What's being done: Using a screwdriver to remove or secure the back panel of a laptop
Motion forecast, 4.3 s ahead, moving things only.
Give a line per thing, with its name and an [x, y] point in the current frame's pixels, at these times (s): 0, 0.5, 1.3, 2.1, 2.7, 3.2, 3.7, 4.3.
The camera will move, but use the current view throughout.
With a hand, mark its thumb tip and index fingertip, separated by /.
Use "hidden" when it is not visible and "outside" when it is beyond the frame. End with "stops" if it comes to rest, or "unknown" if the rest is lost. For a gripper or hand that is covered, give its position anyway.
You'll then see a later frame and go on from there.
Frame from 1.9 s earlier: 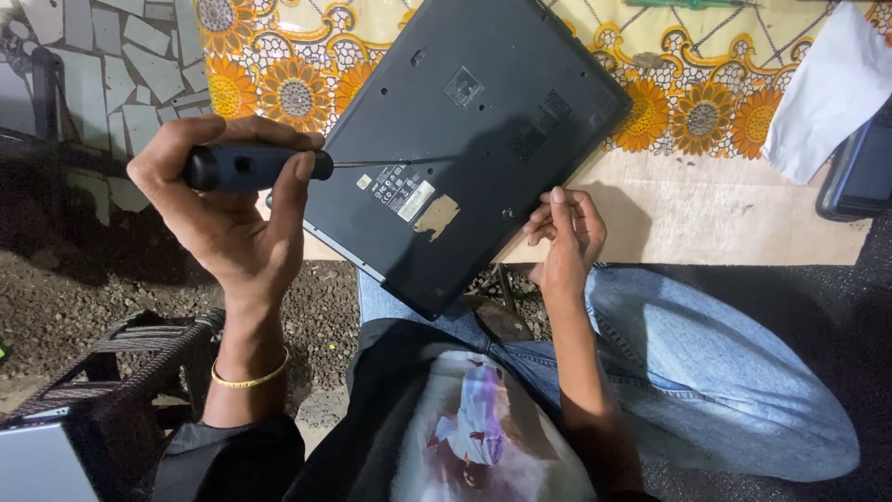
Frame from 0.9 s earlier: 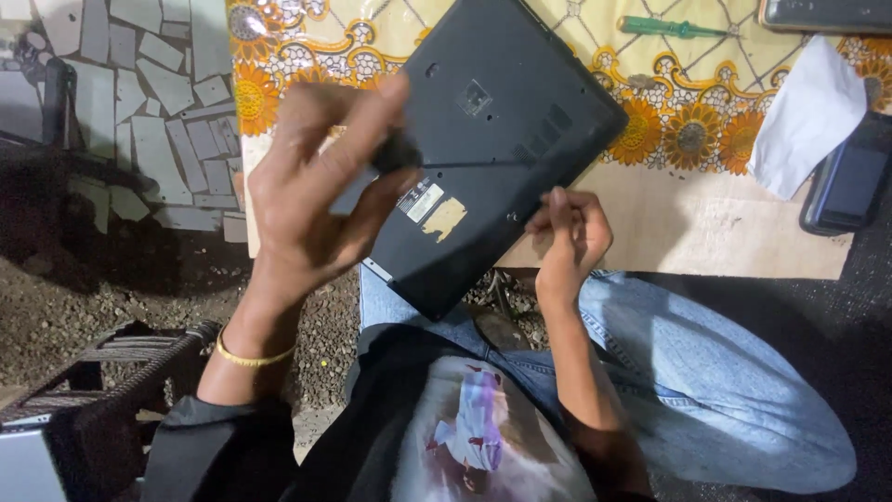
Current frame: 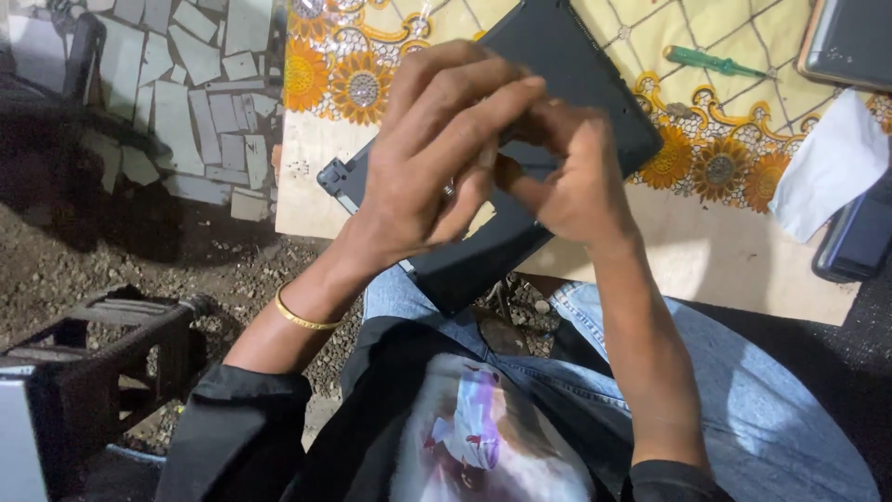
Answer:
blue-handled screwdriver: [499, 132] [498, 122] [510, 115] [516, 107] [490, 125] [380, 132] [375, 137] [300, 153]
left hand: [483, 141]/[532, 89] [483, 132]/[518, 69] [499, 147]/[555, 99] [543, 122]/[532, 47] [495, 151]/[490, 89] [367, 176]/[316, 77] [347, 146]/[314, 78] [274, 161]/[238, 113]
right hand: [490, 158]/[479, 132] [491, 171]/[467, 116] [482, 154]/[486, 81] [484, 90]/[491, 96] [466, 158]/[478, 90] [474, 180]/[469, 168] [671, 141]/[679, 134] [663, 95]/[704, 94]

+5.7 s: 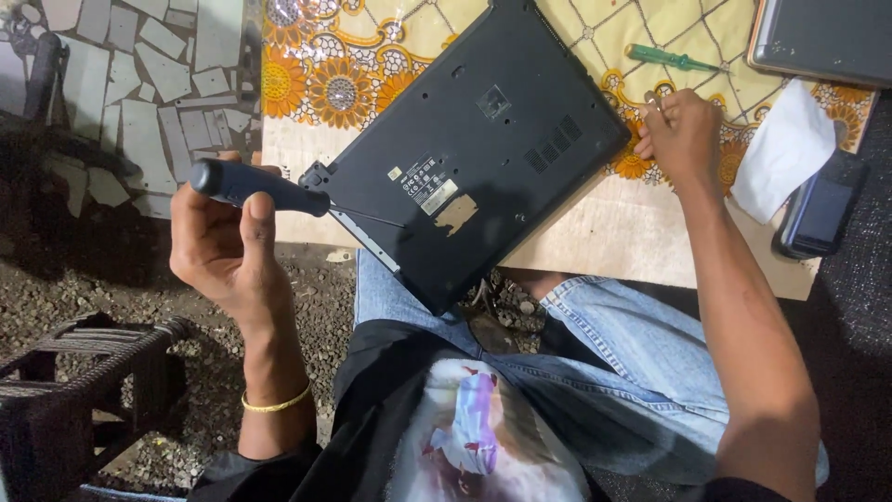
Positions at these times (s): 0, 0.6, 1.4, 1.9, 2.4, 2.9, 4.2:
blue-handled screwdriver: [290, 197] [287, 201] [342, 168] [295, 72] [316, 8] [327, 15] [443, 108]
left hand: [257, 196]/[227, 163] [251, 203]/[223, 171] [274, 200]/[247, 147] [246, 94]/[209, 50] [265, 11]/outside [280, 24]/[270, 4] [465, 141]/[451, 85]
right hand: [643, 106]/[648, 116] [679, 107]/[681, 86] [537, 154]/[532, 164] [497, 120]/[489, 135] [495, 104]/[484, 118] [489, 100]/[480, 112] [613, 74]/[600, 77]

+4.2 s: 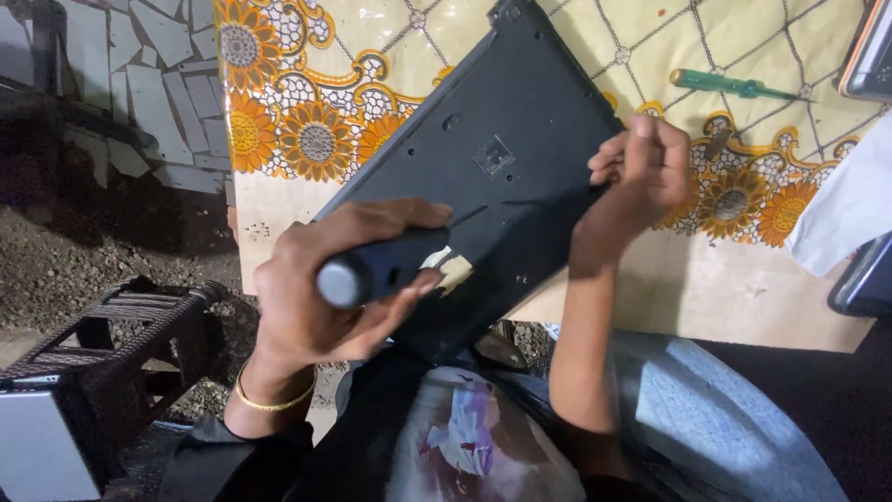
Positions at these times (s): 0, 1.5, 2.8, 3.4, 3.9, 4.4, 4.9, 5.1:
blue-handled screwdriver: [401, 255] [549, 221] [590, 222] [573, 207] [574, 212] [567, 204] [548, 241] [470, 377]
left hand: [429, 291]/[410, 229] [607, 295]/[641, 205] [628, 276]/[661, 230] [611, 214]/[637, 195] [602, 298]/[648, 248] [605, 262]/[614, 244] [561, 229]/[555, 239] [462, 337]/[436, 343]
right hand: [644, 123]/[627, 127] [538, 223]/[553, 168] [557, 199]/[604, 143] [544, 177]/[598, 167] [545, 182]/[581, 180] [609, 160]/[613, 185] [582, 198]/[612, 183] [614, 196]/[631, 195]

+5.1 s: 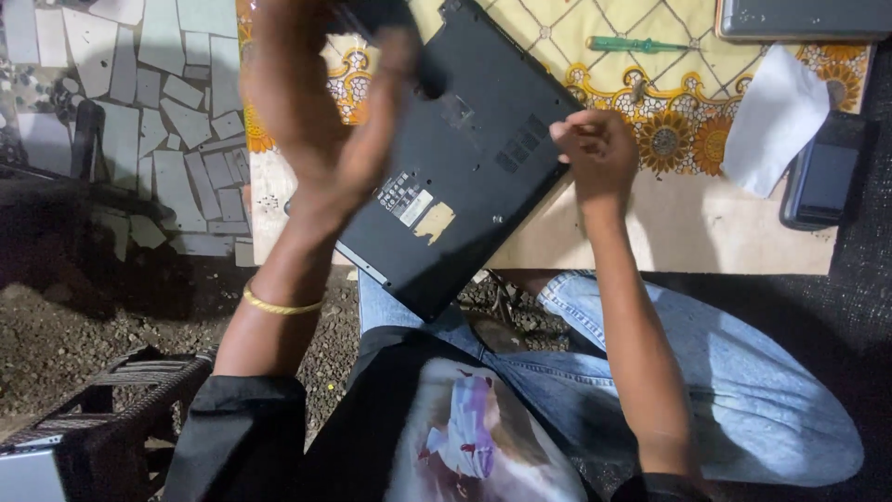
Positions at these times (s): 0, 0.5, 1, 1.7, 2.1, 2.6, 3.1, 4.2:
blue-handled screwdriver: [411, 59] [308, 222] [321, 204] [331, 199] [328, 204] [375, 222] [475, 269] [450, 268]
left hand: [401, 20]/outside [288, 165]/[282, 152] [315, 156]/[293, 145] [321, 151]/[307, 149] [320, 150]/[304, 148] [331, 182]/[322, 163] [384, 241]/[438, 248] [356, 242]/[410, 244]
right hand: [558, 125]/[572, 126] [541, 254]/[543, 252] [581, 254]/[582, 250] [630, 154]/[634, 153] [609, 141]/[611, 138] [597, 233]/[580, 237] [537, 281]/[518, 302] [527, 288]/[508, 304]

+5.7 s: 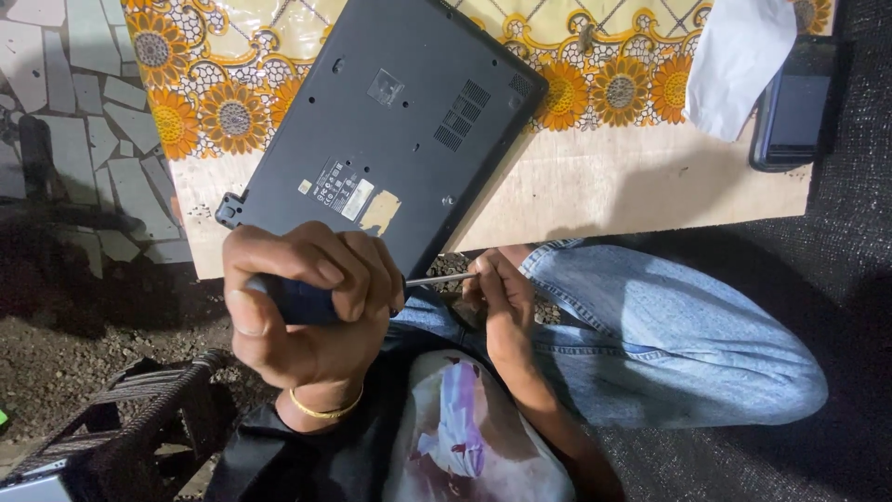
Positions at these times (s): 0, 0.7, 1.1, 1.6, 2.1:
blue-handled screwdriver: [355, 293] [351, 292] [350, 286] [322, 271] [296, 281]
left hand: [258, 292]/[325, 284] [249, 291]/[316, 279] [253, 283]/[318, 273] [211, 250]/[275, 252] [177, 271]/[243, 269]
right hand: [483, 265]/[469, 285] [484, 262]/[473, 284] [569, 187]/[544, 214] [589, 104]/[591, 93] [574, 117]/[569, 139]

